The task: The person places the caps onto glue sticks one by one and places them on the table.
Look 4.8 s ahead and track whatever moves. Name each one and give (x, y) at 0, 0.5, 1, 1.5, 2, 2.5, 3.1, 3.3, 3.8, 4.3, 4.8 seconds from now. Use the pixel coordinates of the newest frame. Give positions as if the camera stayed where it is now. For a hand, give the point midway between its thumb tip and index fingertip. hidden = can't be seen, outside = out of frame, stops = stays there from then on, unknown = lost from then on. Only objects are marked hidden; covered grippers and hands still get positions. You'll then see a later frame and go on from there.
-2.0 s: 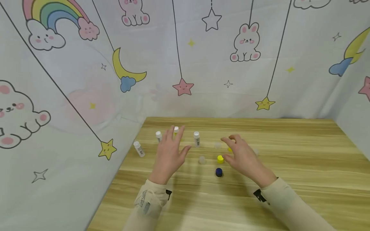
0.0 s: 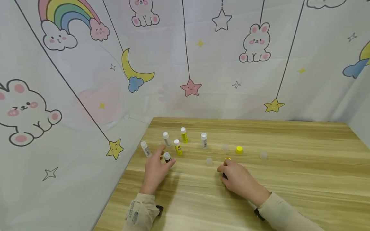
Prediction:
dark blue glue stick: (168, 158) (168, 159) (168, 159) (169, 157) (173, 148) (184, 141) (192, 132) (195, 130) (201, 129) (206, 131) (210, 132)
dark blue cap: (224, 175) (223, 176) (224, 175) (224, 173) (226, 168) (230, 162) (235, 156) (238, 153) (242, 150) (245, 146) (247, 143)
left hand: (168, 152) (167, 156) (168, 160) (169, 157) (173, 148) (183, 142) (190, 133) (193, 131) (199, 129) (204, 131) (208, 132)
right hand: (216, 173) (217, 175) (217, 174) (218, 172) (219, 166) (222, 162) (227, 156) (228, 152) (233, 149) (235, 146) (238, 144)

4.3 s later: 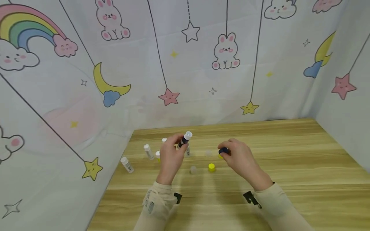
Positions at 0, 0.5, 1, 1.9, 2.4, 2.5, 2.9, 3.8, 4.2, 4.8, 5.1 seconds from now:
dark blue glue stick: (184, 140) (189, 141) (195, 143) (200, 146) (204, 147) (204, 147) (206, 149) stops
dark blue cap: (224, 151) (226, 148) (228, 145) (227, 142) (227, 141) (226, 142) (225, 143) (222, 145) (221, 145) stops
left hand: (184, 140) (188, 141) (193, 143) (199, 146) (201, 147) (202, 148) (203, 149) stops
right hand: (215, 152) (218, 149) (220, 146) (220, 142) (220, 142) (220, 142) (218, 143) (216, 144) stops

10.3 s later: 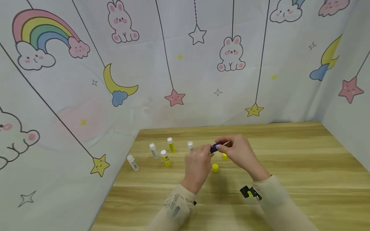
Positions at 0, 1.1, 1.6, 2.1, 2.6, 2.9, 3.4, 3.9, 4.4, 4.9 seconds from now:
dark blue glue stick: (212, 150) (223, 150) (230, 151) (238, 151) (247, 152) (251, 154) (261, 155) (272, 160) (281, 160) (293, 162)
dark blue cap: (218, 146) (232, 145) (239, 146) (247, 146) (256, 146) (260, 147) (269, 149) (280, 152) (289, 153) (301, 154)
left hand: (208, 151) (208, 145) (200, 143) (197, 141) (195, 140) (194, 140) (192, 140) (192, 140) (191, 141) (190, 144)
right hand: (212, 144) (224, 143) (230, 143) (238, 144) (246, 144) (250, 145) (258, 148) (268, 152) (276, 152) (287, 153)

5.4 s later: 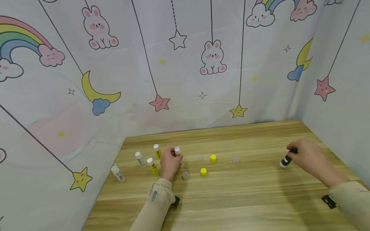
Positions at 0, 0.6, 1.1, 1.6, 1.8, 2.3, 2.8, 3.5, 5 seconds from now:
dark blue glue stick: (287, 160) (300, 159) (307, 161) stops
dark blue cap: (293, 152) (305, 150) (312, 151) (312, 152) (312, 152) (312, 152) hidden hidden (312, 155)
right hand: (281, 152) (293, 150) (302, 151) (302, 152) (301, 152) (303, 152) (303, 149) (286, 145) (249, 154)

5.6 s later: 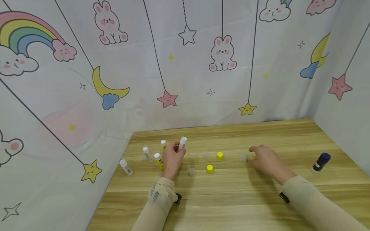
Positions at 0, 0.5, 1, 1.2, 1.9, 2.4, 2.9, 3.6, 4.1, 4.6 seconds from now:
white glue stick: (182, 144) (182, 143) (183, 143) (183, 143) (182, 143) (183, 143) (183, 142) (185, 140) (186, 140) (188, 139)
clear plastic cap: (243, 158) (243, 158) (242, 159) (242, 159) (242, 156) (241, 152) (240, 149) (238, 146) (237, 145) (235, 143)
left hand: (181, 145) (181, 144) (181, 144) (181, 144) (181, 144) (181, 143) (182, 142) (184, 141) (185, 141) (187, 140)
right hand: (246, 155) (240, 156) (237, 157) (237, 158) (237, 155) (234, 151) (232, 148) (231, 145) (230, 143) (228, 142)

